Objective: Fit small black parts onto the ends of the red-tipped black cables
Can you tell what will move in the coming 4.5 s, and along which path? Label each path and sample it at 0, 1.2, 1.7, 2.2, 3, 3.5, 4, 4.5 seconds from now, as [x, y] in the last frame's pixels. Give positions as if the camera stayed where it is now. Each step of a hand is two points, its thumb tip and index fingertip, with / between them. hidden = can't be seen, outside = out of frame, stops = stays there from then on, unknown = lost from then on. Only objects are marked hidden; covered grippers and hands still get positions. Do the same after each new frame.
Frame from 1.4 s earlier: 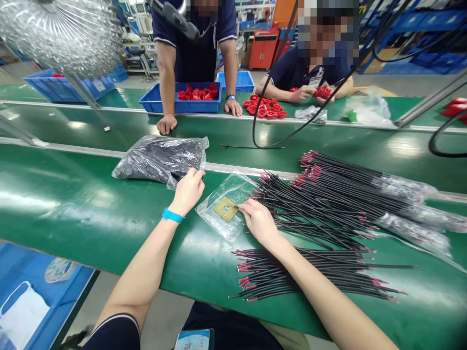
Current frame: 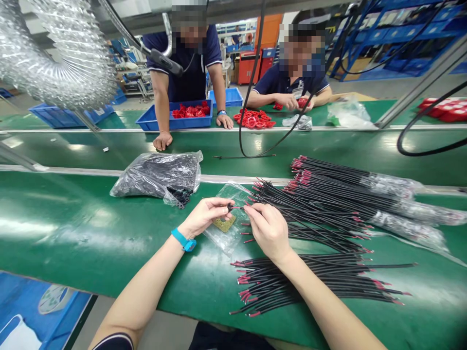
red-tipped black cable: [293, 227] [291, 231] [288, 234] [289, 233] [286, 235] [291, 234] [313, 209] hidden
small black part: [231, 206] [238, 214] [239, 221] [238, 215] [239, 218] [239, 216] [267, 186] hidden
left hand: [230, 211]/[234, 203] [239, 220]/[238, 215] [241, 227]/[242, 221] [239, 222]/[239, 215] [239, 225]/[242, 217] [194, 194]/[190, 198] [187, 196]/[184, 197] [186, 195]/[187, 194]
right hand: [252, 214]/[244, 208] [245, 218]/[240, 217] [243, 221]/[243, 232] [243, 220]/[239, 219] [243, 222]/[241, 225] [245, 220]/[244, 221] [271, 198]/[267, 193] [277, 237]/[280, 239]

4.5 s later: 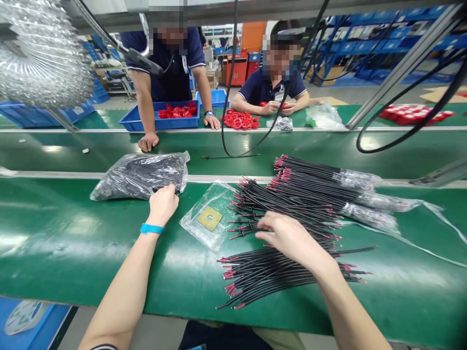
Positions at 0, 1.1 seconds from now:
left hand: [173, 194]/[174, 194] [184, 192]/[183, 192]
right hand: [259, 231]/[262, 232] [223, 222]/[220, 218]

